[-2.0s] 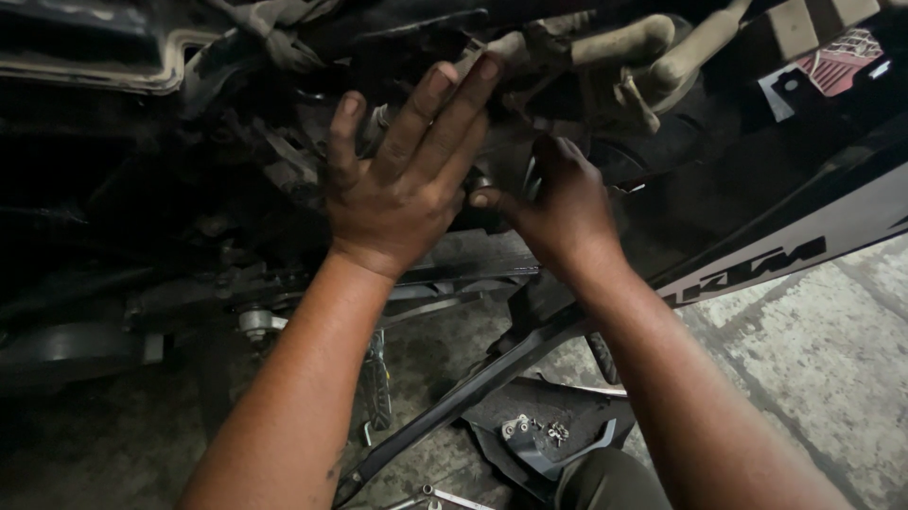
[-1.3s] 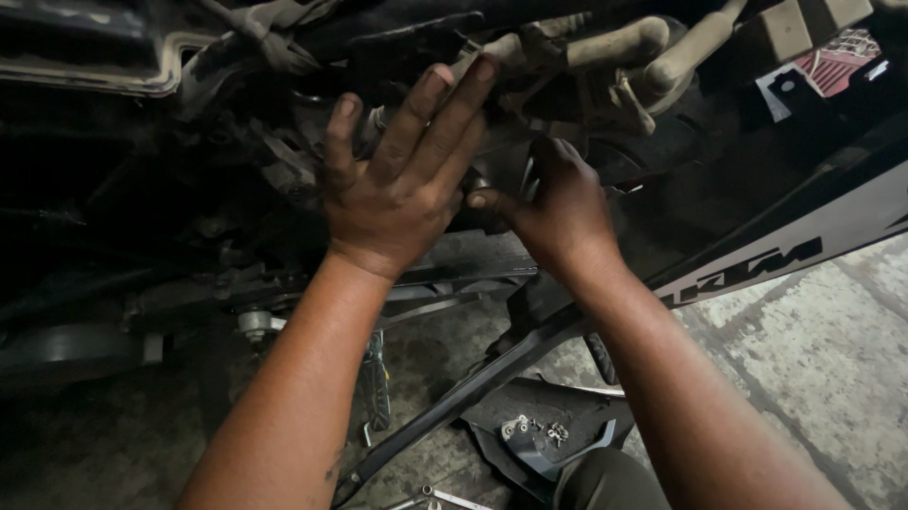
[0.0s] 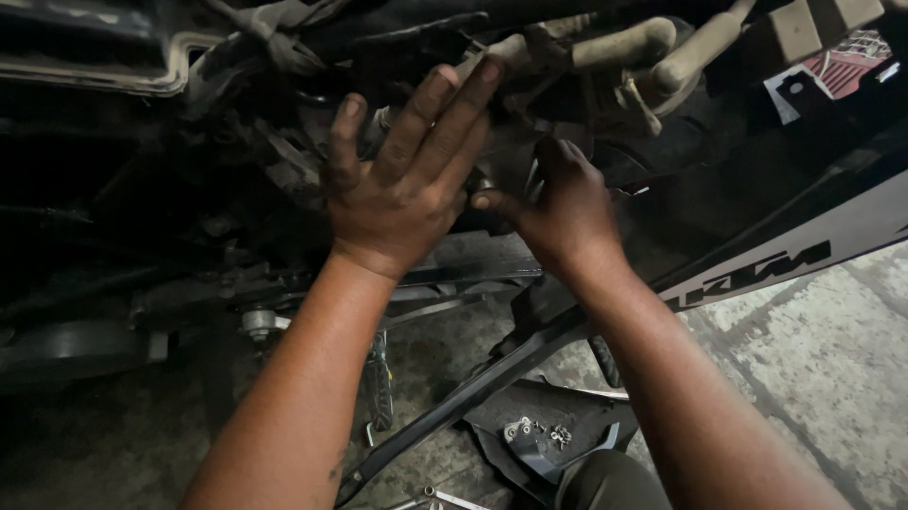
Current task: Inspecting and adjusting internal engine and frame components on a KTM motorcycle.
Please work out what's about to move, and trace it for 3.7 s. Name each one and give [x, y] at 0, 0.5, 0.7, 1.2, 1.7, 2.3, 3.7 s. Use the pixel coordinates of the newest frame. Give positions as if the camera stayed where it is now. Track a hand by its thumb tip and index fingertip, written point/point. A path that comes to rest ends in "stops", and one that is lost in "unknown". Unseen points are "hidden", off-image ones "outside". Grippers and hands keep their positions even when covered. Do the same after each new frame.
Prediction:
right hand: [473, 202]/[530, 162] [475, 199]/[519, 147] [475, 200]/[522, 154] stops

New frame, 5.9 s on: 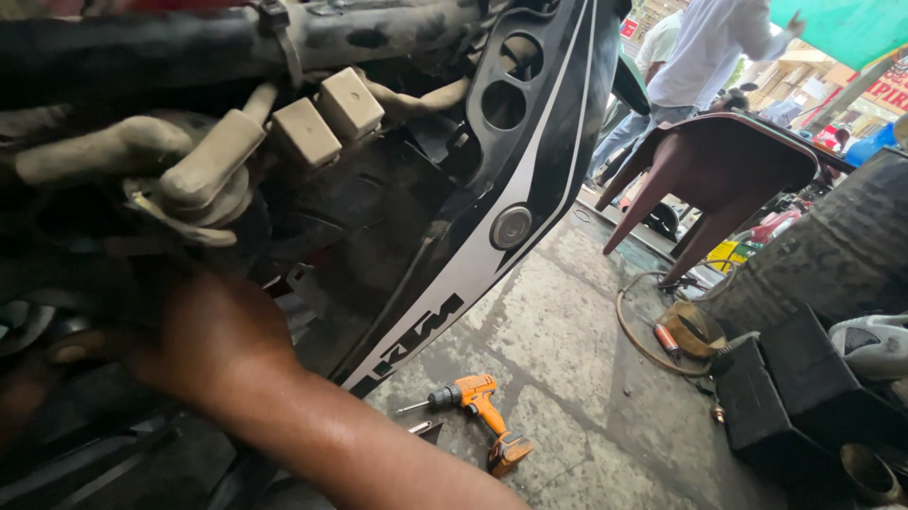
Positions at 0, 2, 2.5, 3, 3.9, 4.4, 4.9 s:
right hand: [79, 342]/[128, 259] [52, 346]/[119, 262] [72, 360]/[125, 270] [115, 358]/[161, 264] [141, 366]/[203, 274] [140, 362]/[191, 280] [132, 367]/[192, 279]

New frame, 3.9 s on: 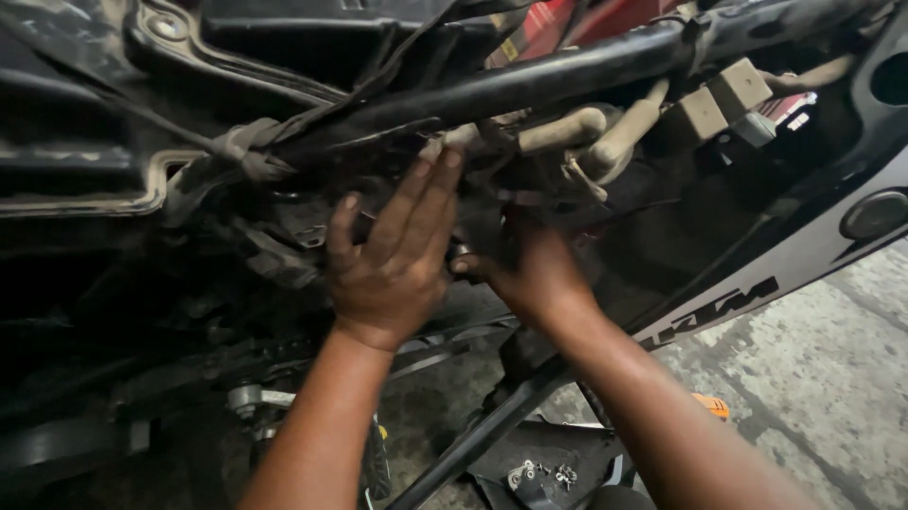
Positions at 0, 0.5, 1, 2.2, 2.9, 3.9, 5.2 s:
left hand: [434, 214]/[448, 176] [432, 212]/[448, 178] [435, 212]/[447, 184] [433, 213]/[450, 179] [445, 212]/[450, 185] [444, 214]/[454, 180] [452, 200]/[467, 169]
right hand: [457, 269]/[496, 207] [461, 266]/[493, 210] [459, 268]/[495, 209] [458, 270]/[496, 206] [458, 269]/[503, 207] [454, 260]/[504, 200] [462, 243]/[504, 194]

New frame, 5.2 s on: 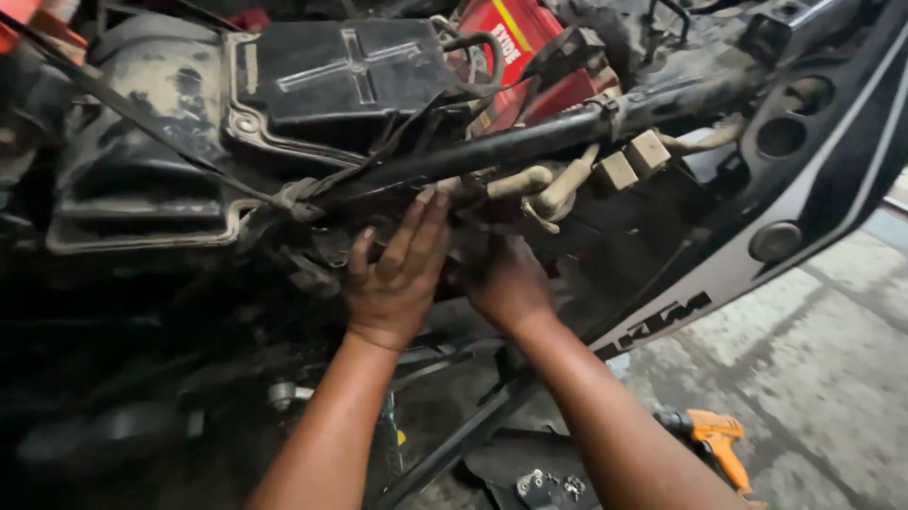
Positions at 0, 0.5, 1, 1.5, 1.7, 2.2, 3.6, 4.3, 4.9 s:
left hand: [432, 237]/[441, 215] [434, 240]/[442, 202] [442, 242]/[439, 220] [443, 236]/[437, 222] [434, 234]/[440, 222] [439, 231]/[445, 221] [432, 215]/[465, 193] [437, 206]/[474, 175] [435, 208]/[471, 178]
right hand: [449, 267]/[482, 227] [459, 389]/[480, 322] unknown

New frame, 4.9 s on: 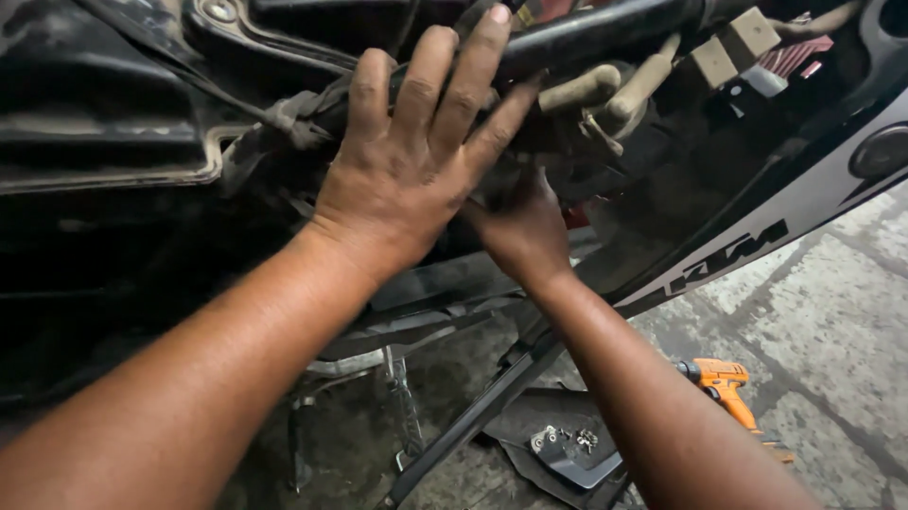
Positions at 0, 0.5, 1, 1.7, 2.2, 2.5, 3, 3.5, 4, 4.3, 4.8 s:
left hand: [457, 141]/[508, 95] [442, 136]/[502, 95] [439, 137]/[502, 96] [419, 142]/[504, 91] [458, 134]/[501, 98] [465, 151]/[501, 100] [406, 357]/[381, 302] [455, 289]/[429, 283] [463, 291]/[424, 288] [458, 282]/[421, 288] [444, 268]/[425, 291]
right hand: [451, 197]/[510, 151] [446, 197]/[511, 136] [450, 193]/[506, 144] [458, 203]/[484, 149] [447, 213]/[472, 155] [458, 213]/[479, 175] [498, 220]/[524, 196] [430, 215]/[464, 177] [421, 225]/[444, 187] [426, 225]/[449, 194] [427, 221]/[450, 197]

